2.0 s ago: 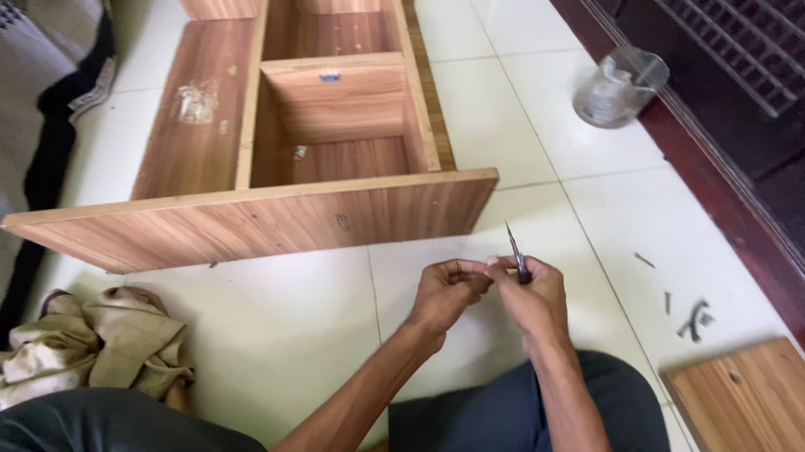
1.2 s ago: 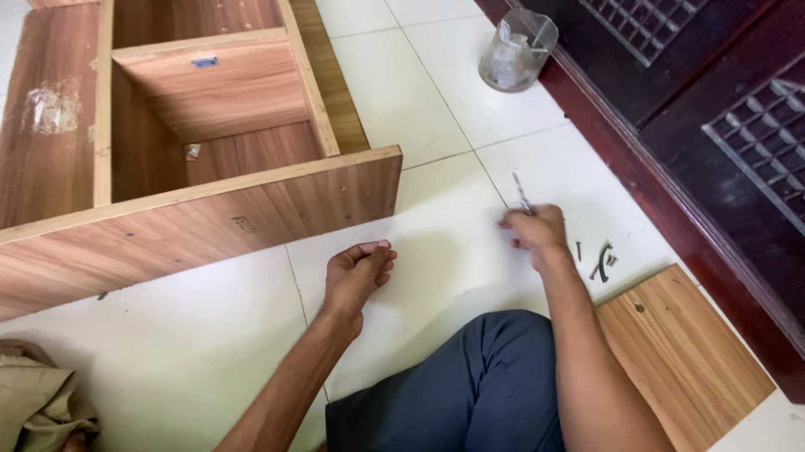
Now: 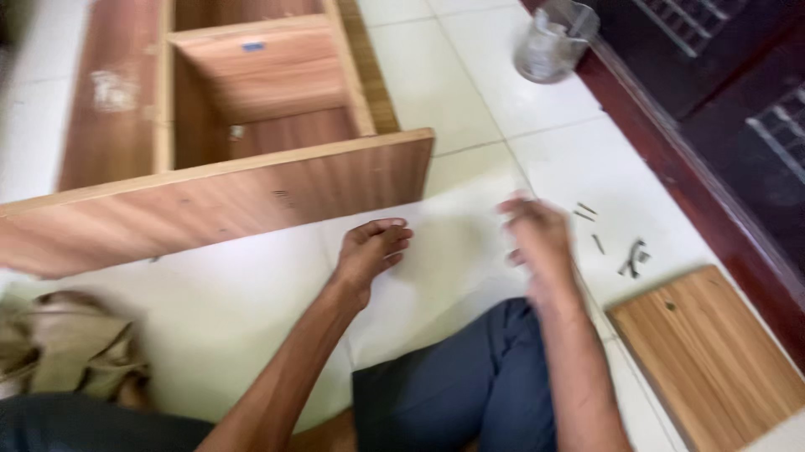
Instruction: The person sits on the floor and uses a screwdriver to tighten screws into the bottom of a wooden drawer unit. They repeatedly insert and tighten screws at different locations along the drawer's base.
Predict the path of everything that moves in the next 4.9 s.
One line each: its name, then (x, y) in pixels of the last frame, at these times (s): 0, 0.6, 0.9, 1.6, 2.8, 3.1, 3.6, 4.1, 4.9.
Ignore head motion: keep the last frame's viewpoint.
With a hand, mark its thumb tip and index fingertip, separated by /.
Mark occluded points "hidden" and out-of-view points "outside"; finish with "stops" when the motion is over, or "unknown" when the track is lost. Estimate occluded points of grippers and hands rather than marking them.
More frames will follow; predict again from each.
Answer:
left hand: (398, 224)/(403, 227) (386, 223)/(387, 224) (386, 222)/(387, 223) (383, 219)/(384, 221) (385, 221)/(389, 224) (390, 223)/(392, 231) (399, 231)/(397, 233) (388, 226)/(398, 227) (394, 225)/(387, 232)
right hand: (515, 206)/(500, 215) (391, 235)/(380, 248) (389, 234)/(381, 245) (396, 236)/(384, 246) (390, 249)/(388, 249) (404, 241)/(389, 253) (396, 254)/(402, 249) stops

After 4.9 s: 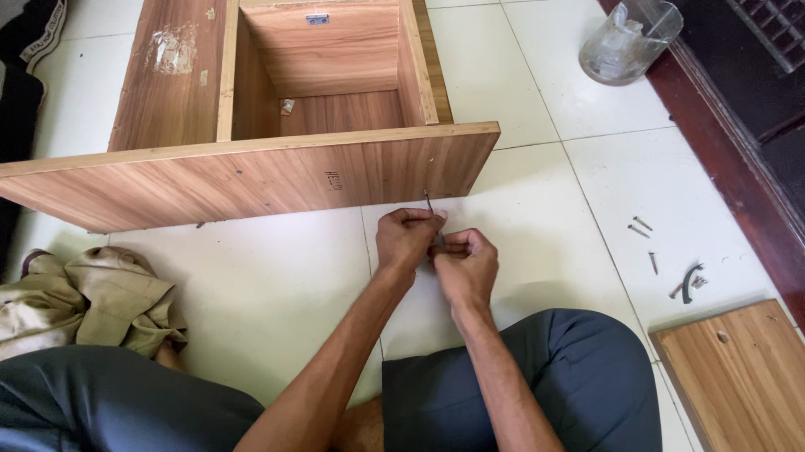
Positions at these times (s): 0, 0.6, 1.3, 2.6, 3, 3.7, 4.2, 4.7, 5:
right hand: (438, 248)/(442, 245) (443, 244)/(453, 237) (446, 240)/(427, 253) (437, 253)/(433, 259) (435, 253)/(449, 254) (425, 257)/(442, 255) (429, 260)/(431, 255) (436, 249)/(427, 261) (428, 256)/(439, 256)

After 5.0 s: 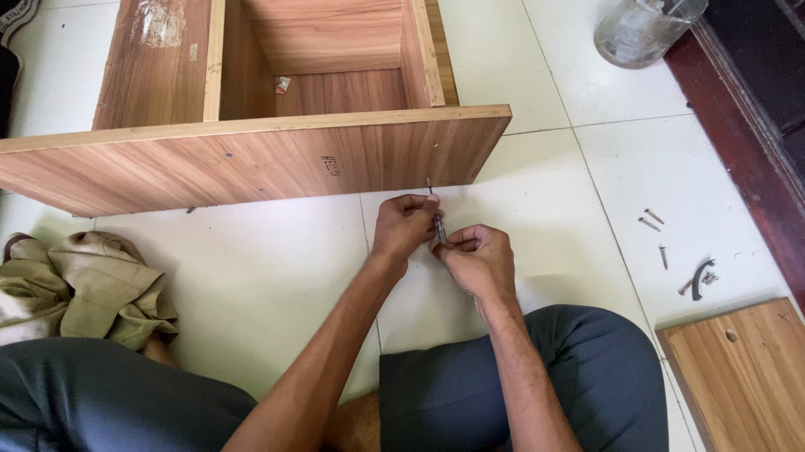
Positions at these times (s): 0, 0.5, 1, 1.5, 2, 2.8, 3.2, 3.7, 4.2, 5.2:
small metal screwdriver: (439, 225) (436, 235) (427, 246) (420, 245) (421, 243) (428, 242) (428, 242) (424, 244) (300, 246) (253, 223)
long metal screw: (428, 182) (430, 182) (428, 181) (431, 183) (431, 185) (674, 214) (659, 212) (658, 226) (657, 241) (657, 241)
dark-headed metal screw: (229, 154) (229, 154) (229, 154) (229, 154) (229, 154) (229, 154) (229, 154) (229, 154) (238, 156) (255, 160)
left hand: (436, 202)/(440, 206) (434, 210)/(440, 211) (426, 220)/(430, 225) (419, 219)/(426, 222) (419, 215)/(426, 220) (430, 219)/(433, 218) (430, 218)/(432, 219) (426, 219)/(431, 214) (289, 211)/(292, 206) (248, 185)/(251, 180)
right hand: (433, 246)/(445, 246) (450, 206)/(451, 214) (421, 188)/(424, 192) (431, 189)/(426, 196) (426, 197)/(434, 197) (678, 224)/(677, 212) (667, 232)/(662, 220) (679, 184)/(678, 172) (309, 265)/(304, 256) (255, 233)/(241, 235)

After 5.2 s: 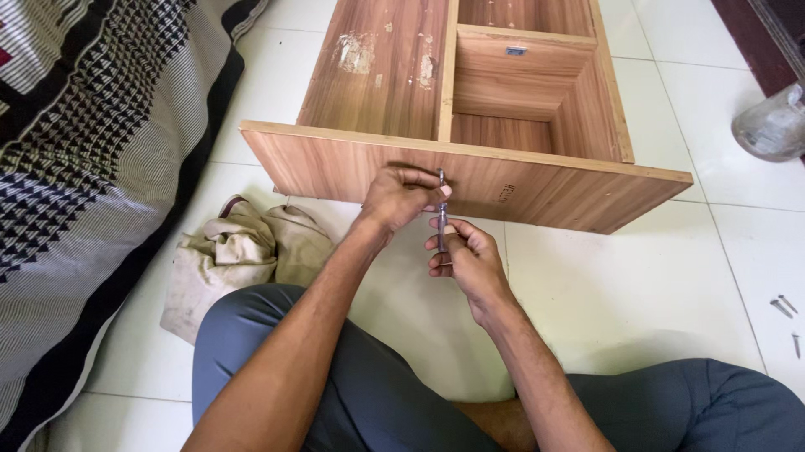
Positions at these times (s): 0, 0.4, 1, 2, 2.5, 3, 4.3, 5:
left hand: (448, 190)/(444, 187) (447, 193)/(443, 188) (442, 187)/(440, 187) (442, 185)/(454, 184) (441, 184)/(452, 180) (450, 198)/(443, 206) (447, 193)/(445, 205) (437, 183)/(443, 198)
right hand: (446, 227)/(429, 227) (448, 228)/(433, 227) (449, 223)/(423, 224) (457, 219)/(445, 220) (443, 218)/(428, 230) (435, 224)/(428, 240) (437, 227)/(426, 235) (443, 227)/(423, 231)

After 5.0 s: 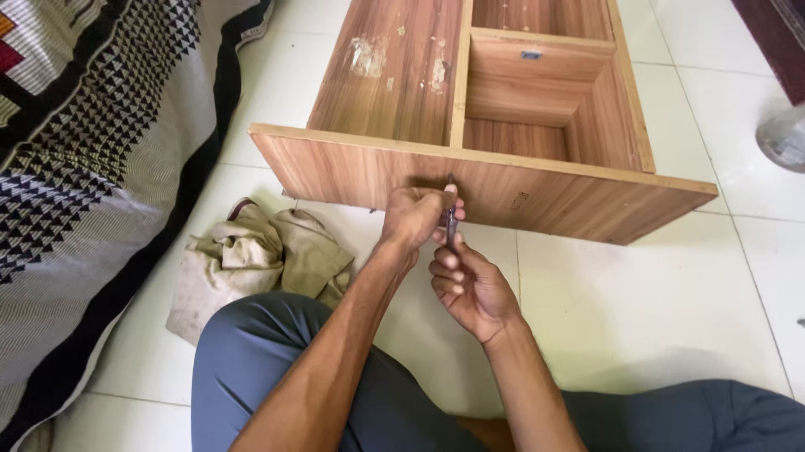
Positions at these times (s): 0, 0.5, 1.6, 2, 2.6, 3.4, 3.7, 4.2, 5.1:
right hand: (458, 234)/(437, 238) (451, 237)/(453, 237) (459, 234)/(445, 249) (456, 236)/(443, 251) (467, 233)/(446, 235) (451, 233)/(423, 248) (451, 233)/(439, 239) stops

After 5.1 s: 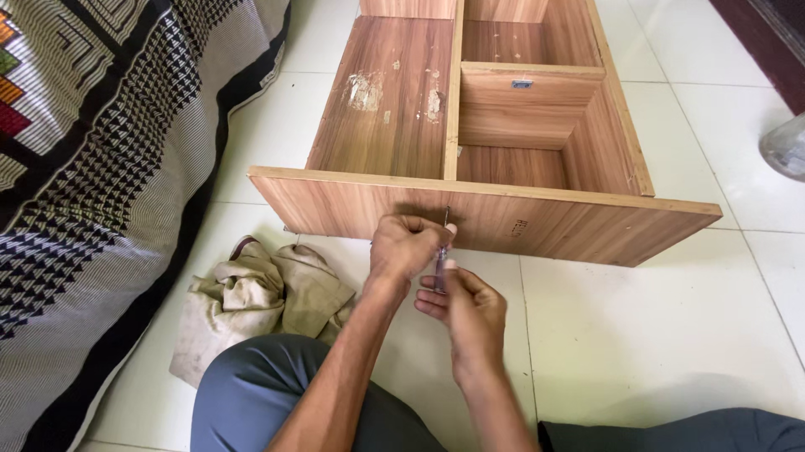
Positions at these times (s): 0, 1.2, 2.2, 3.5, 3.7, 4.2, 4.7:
left hand: (447, 232)/(443, 241) (452, 230)/(456, 232) (453, 230)/(443, 239) (451, 229)/(451, 231) (447, 233)/(443, 238) (460, 234)/(443, 238) (447, 229)/(455, 234)
right hand: (447, 273)/(432, 271) (450, 270)/(449, 261) (442, 276)/(448, 266) (436, 277)/(435, 271) (448, 275)/(434, 271) (441, 278)/(443, 270) (443, 274)/(432, 269)

